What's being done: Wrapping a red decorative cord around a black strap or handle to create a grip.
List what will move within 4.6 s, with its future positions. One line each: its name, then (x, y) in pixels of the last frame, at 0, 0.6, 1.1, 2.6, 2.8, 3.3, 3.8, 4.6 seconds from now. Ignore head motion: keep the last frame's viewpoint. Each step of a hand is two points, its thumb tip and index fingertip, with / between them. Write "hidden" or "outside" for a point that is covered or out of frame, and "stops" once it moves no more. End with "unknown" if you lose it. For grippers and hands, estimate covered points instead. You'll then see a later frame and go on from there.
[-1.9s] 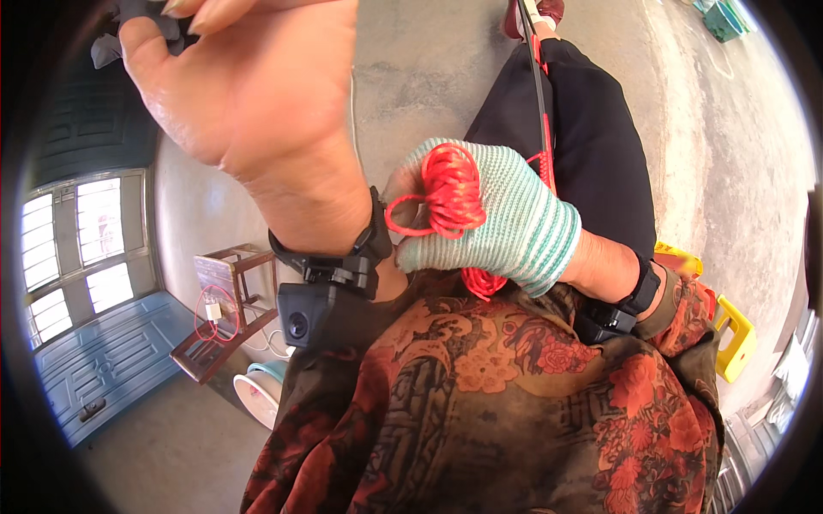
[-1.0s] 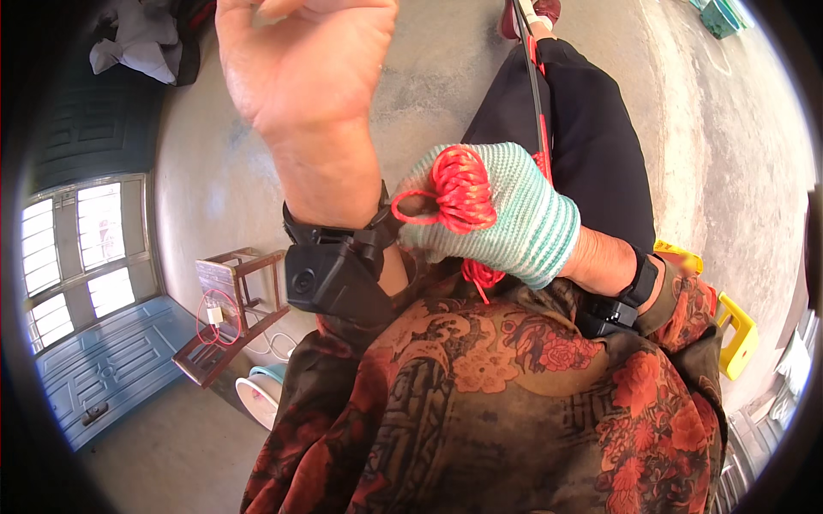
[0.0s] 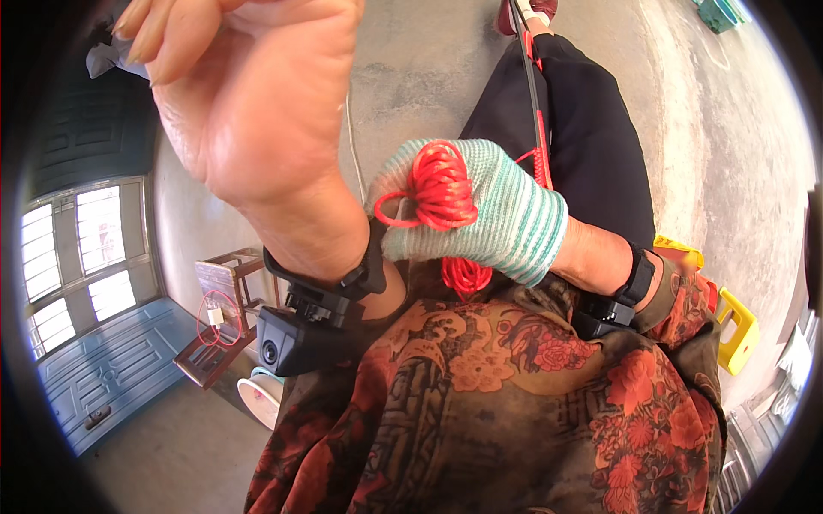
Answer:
bundle of red cord: (442, 193) (456, 198) (471, 198) (463, 203) (458, 216) (488, 190) (449, 234) (474, 218)
right hand: (387, 258)/(382, 208) (402, 251)/(414, 198) (418, 243)/(435, 200) (413, 264)/(419, 221) (410, 265)/(419, 214) (433, 239)/(415, 195) (424, 229)/(387, 196) (459, 217)/(429, 194)

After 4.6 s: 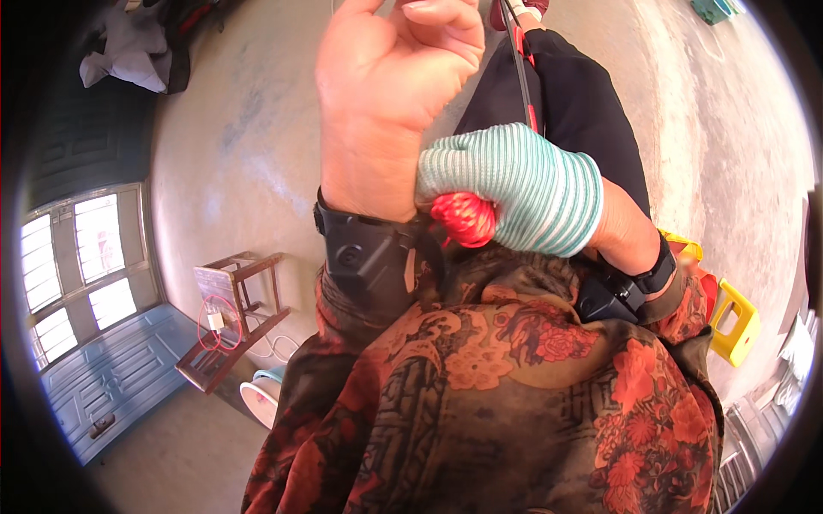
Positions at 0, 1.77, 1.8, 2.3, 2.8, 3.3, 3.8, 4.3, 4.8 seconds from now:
bundle of red cord: (465, 218) (457, 212) (458, 212) (457, 207) (434, 182) (455, 194) (449, 181) (490, 261) hidden
left hand: outside outside outside outside (313, 3)/outside outside/(300, 5) outside outside (470, 27)/(452, 20)
right hand: (451, 217)/(420, 195) (435, 214)/(409, 193) (436, 213)/(410, 193) (433, 213)/(408, 180) (391, 234)/(411, 191) (426, 220)/(417, 202) (405, 216)/(409, 205) (424, 265)/(422, 224) (445, 223)/(449, 186)

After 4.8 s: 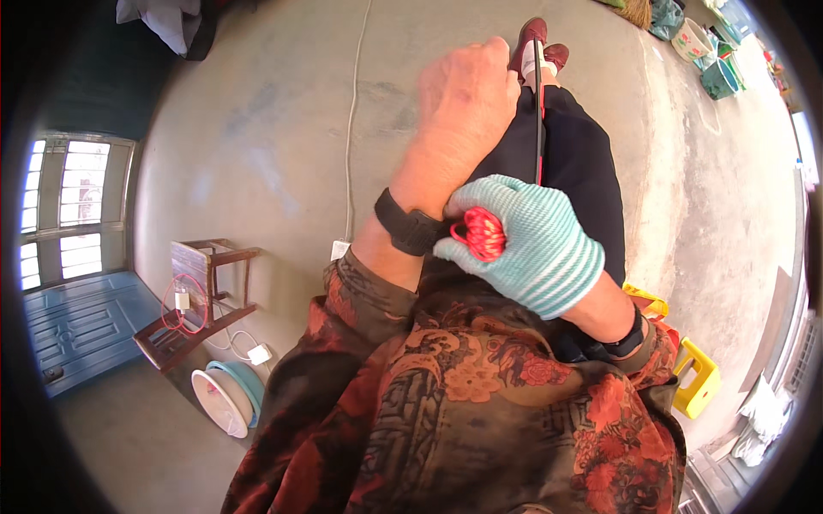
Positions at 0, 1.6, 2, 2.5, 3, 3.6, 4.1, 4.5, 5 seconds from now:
bundle of red cord: hidden (579, 214) (654, 235) (627, 194) (520, 217) (419, 165) (466, 172) (496, 179) (534, 209)
left hand: (506, 76)/(491, 65) (457, 97)/(467, 97) (503, 199)/(508, 199) (492, 158)/(513, 149) (514, 220)/(521, 209) (348, 116)/(420, 90) (501, 164)/(492, 145) (506, 197)/(503, 158) (513, 213)/(523, 196)
right hand: (454, 244)/(464, 212) (616, 149)/(574, 138) (685, 176)/(659, 167) (629, 167)/(633, 162) (525, 223)/(528, 213) (519, 188)/(540, 120) (615, 183)/(600, 186) (613, 193)/(601, 180) (538, 220)/(543, 196)

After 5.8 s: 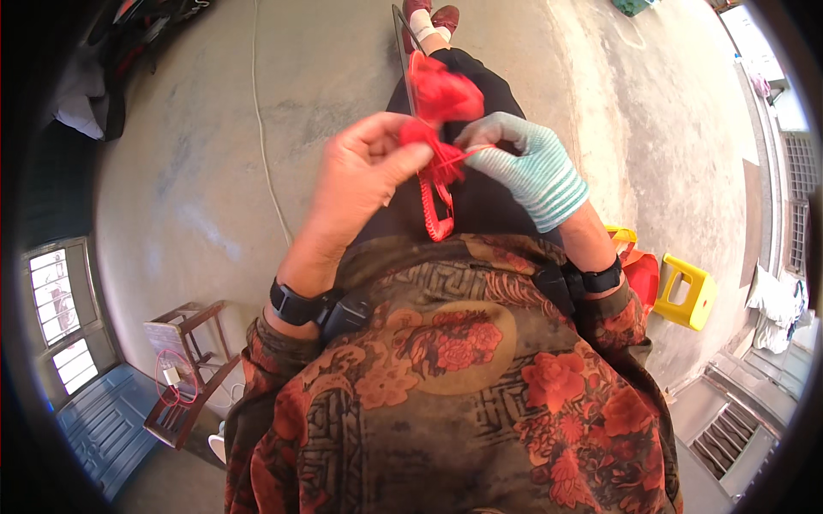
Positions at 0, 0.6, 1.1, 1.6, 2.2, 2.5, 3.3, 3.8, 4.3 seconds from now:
bundle of red cord: (437, 118) (472, 103) (384, 277) (366, 262) (492, 171) (641, 194) (443, 196) (603, 173) (455, 193)
left hand: (419, 147)/(421, 127) (423, 117)/(432, 100) (391, 85)/(399, 88) (407, 114)/(399, 114) (369, 100)/(375, 102) (361, 125)/(378, 137) (352, 205)/(372, 208) (361, 235)/(374, 263) (422, 195)/(431, 178)
right hand: (471, 153)/(469, 147) (468, 60)/(447, 53) (385, 248)/(322, 237) (366, 297)/(330, 248) (441, 198)/(425, 165) (715, 149)/(633, 120) (411, 217)/(425, 240) (637, 119)/(603, 112) (470, 213)/(477, 186)

